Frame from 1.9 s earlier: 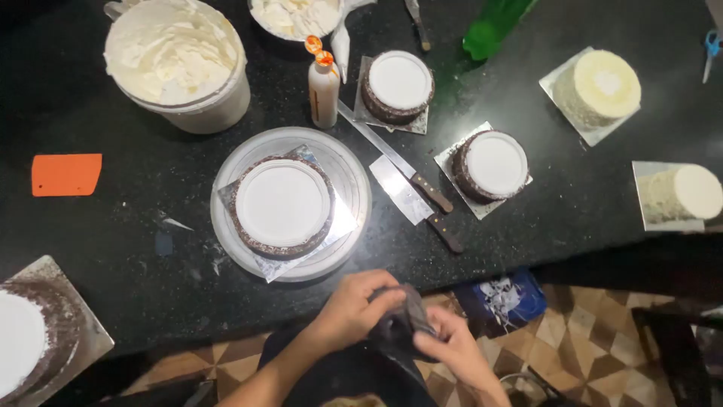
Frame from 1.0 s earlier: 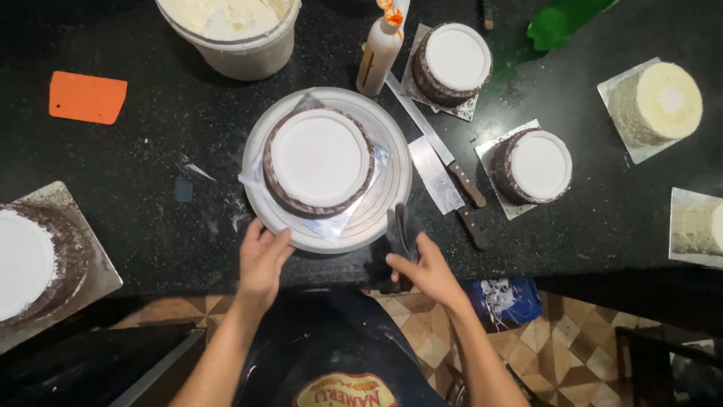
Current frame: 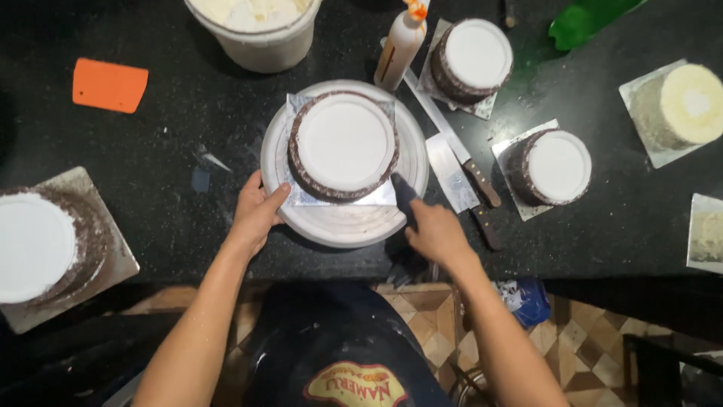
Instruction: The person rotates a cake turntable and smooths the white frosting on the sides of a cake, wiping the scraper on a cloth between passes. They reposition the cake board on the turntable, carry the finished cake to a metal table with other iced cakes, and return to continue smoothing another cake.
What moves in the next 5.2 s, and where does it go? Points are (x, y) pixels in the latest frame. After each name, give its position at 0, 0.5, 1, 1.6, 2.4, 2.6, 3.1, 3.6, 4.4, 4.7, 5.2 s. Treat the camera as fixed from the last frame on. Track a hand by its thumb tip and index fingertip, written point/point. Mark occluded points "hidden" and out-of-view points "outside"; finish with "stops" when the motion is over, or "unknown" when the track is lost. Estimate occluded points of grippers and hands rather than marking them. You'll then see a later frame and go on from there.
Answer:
chocolate cake with white top on foil board: (343, 147) (339, 144) (337, 144) (335, 147) (333, 156) (335, 159) (338, 163) (341, 165) (350, 170) (355, 166) (358, 163)
dark cloth: (407, 215) (380, 226) (359, 229) (324, 233) (359, 242) (354, 244) (348, 247) (356, 251) (389, 256) (409, 236) (394, 242)
left hand: (287, 185)/(281, 168) (288, 188)/(280, 168) (291, 197)/(283, 181) (307, 218)/(298, 199) (262, 196)/(283, 192) (271, 210)/(295, 206) (290, 224)/(312, 218) (305, 234)/(323, 230) (332, 260)/(330, 244) (314, 227)/(317, 219) (314, 225)/(321, 216)
right hand: (408, 233)/(416, 214) (384, 251)/(390, 236) (361, 262)/(370, 244) (326, 271)/(326, 244) (353, 274)/(358, 246) (350, 275)/(353, 247) (352, 276)/(348, 246) (362, 283)/(361, 261) (375, 284)/(387, 273) (397, 251)/(412, 242) (385, 258)/(394, 246)

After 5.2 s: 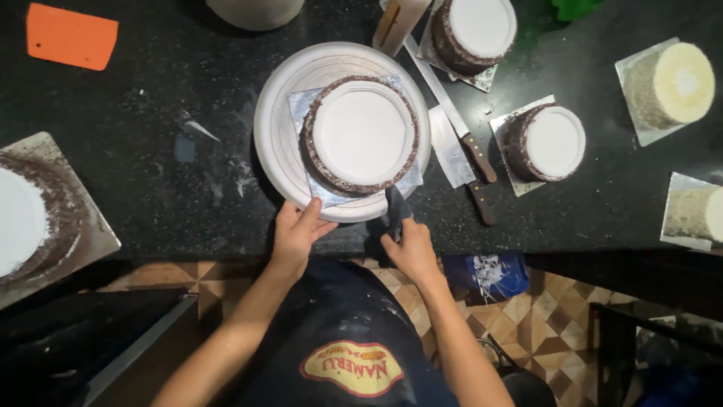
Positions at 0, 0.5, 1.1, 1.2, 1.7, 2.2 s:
chocolate cake with white top on foil board: (360, 136) (360, 135) (364, 132) (364, 132) (359, 121) (357, 121)
dark cloth: (394, 218) (374, 222) (339, 234) (364, 235) (403, 206) (376, 209)
left hand: (315, 200)/(321, 191) (314, 199)/(320, 191) (322, 218)/(341, 213) (323, 216)/(336, 212) (288, 166)/(280, 151) (284, 163)/(275, 147)
right hand: (385, 235)/(394, 222) (369, 244)/(370, 225) (342, 268)/(341, 248) (355, 269)/(358, 244) (393, 219)/(407, 212) (367, 236)/(382, 228)

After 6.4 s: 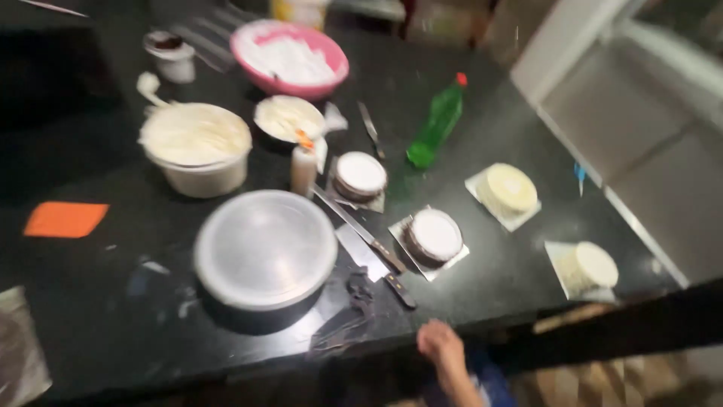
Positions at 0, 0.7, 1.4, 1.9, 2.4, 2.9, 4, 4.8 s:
round cake turntable: (265, 249) (265, 249) (265, 249) (265, 249) (265, 249) (273, 265) (270, 264) (275, 256)
chocolate cake with white top on foil board: (433, 237) (444, 245) (429, 269) (285, 256) (275, 244) (272, 253) (271, 251) (280, 242)
wide-bladed knife with dark handle: (373, 263) (373, 263) (373, 263) (373, 263) (376, 273) (382, 281) (317, 272) (324, 259)
left hand: (297, 400)/(297, 374) (401, 246)/(403, 228) (391, 290)/(386, 267) (262, 319)/(245, 296) (237, 299)/(224, 284) (232, 314)/(206, 307) (259, 329)/(240, 323) (261, 307)/(257, 313)
right hand: (428, 336)/(428, 327) (469, 287)/(448, 293) (458, 316)/(455, 302) (339, 285)/(334, 268) (395, 305)/(399, 282) (397, 297)/(397, 281) (338, 295)/(331, 284) (343, 283)/(335, 272)

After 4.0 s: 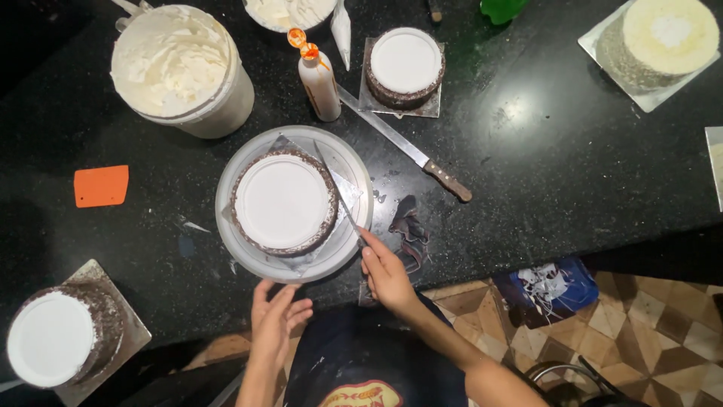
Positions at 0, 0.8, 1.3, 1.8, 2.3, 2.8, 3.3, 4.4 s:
chocolate cake with white top on foil board: (284, 203) (288, 196) (291, 193) (288, 188) (287, 191) (286, 192) stops
wide-bladed knife with dark handle: (347, 209) (353, 196) (353, 195) (352, 192) (349, 194) stops
left hand: (287, 290)/(272, 278) (281, 274)/(283, 272) (278, 273)/(286, 272) (276, 270)/(284, 271) (272, 270)/(280, 275) (271, 271)/(285, 272) (261, 268)/(282, 268) (265, 271)/(279, 272)
right hand: (367, 251)/(361, 231) (370, 240)/(362, 220) (376, 239)/(368, 219) (373, 235)/(366, 216) stops

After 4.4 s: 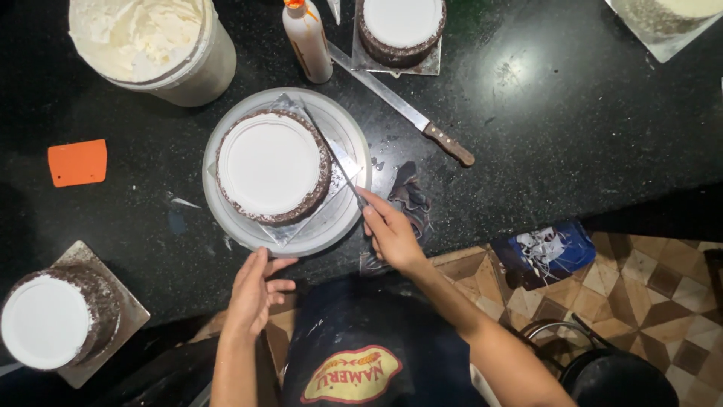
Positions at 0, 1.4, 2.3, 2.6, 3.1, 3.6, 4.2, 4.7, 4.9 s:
wide-bladed knife with dark handle: (340, 166) (343, 168) (345, 165) (343, 167) (367, 158) (357, 170) (351, 169) stops
left hand: (262, 251)/(277, 250) (260, 252)/(273, 253) (256, 247)/(265, 247) (255, 249)/(265, 253) (265, 253)/(277, 255) (250, 246)/(257, 244) (257, 250)/(270, 250) (261, 252)/(272, 251) (263, 252)/(275, 253)
right hand: (368, 212)/(358, 191) (368, 214)/(358, 193) (372, 213)/(362, 193) (373, 214)/(363, 194) (398, 210)/(397, 185) (396, 220)/(394, 195) (391, 219)/(390, 193) stops

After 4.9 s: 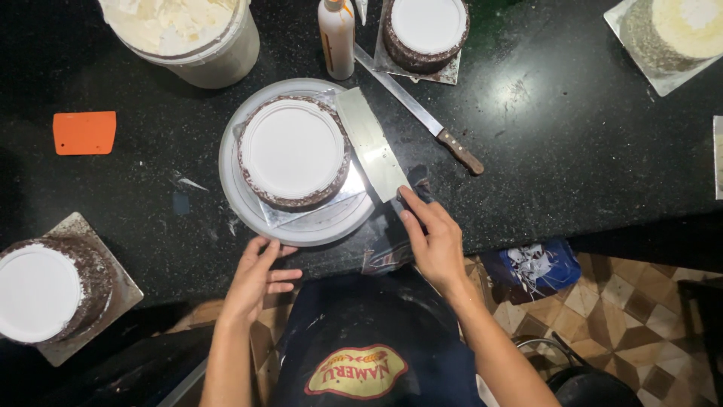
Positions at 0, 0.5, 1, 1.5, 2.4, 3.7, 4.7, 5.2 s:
chocolate cake with white top on foil board: (294, 151) (293, 153) (293, 158) (295, 160) (300, 160) (302, 163) (297, 158) (293, 152)
dark cloth: (398, 231) (398, 231) (398, 231) (398, 231) (398, 231) (436, 250) (364, 213) (350, 210)
wide-bladed knife with dark handle: (378, 159) (374, 161) (373, 160) (373, 158) (402, 151) (530, 176) stops
left hand: (272, 239)/(282, 241) (269, 240)/(278, 241) (270, 239)/(274, 235) (265, 234)/(262, 227) (258, 233)/(265, 228) (415, 263)/(415, 262) (242, 209)/(253, 204) (239, 199)/(257, 194)
right hand: (404, 213)/(405, 188) (403, 215)/(403, 189) (403, 212)/(404, 187) (404, 210)/(404, 185) (428, 208)/(430, 184) (447, 289)/(456, 279) (370, 235)/(372, 207) (368, 229)/(363, 205)

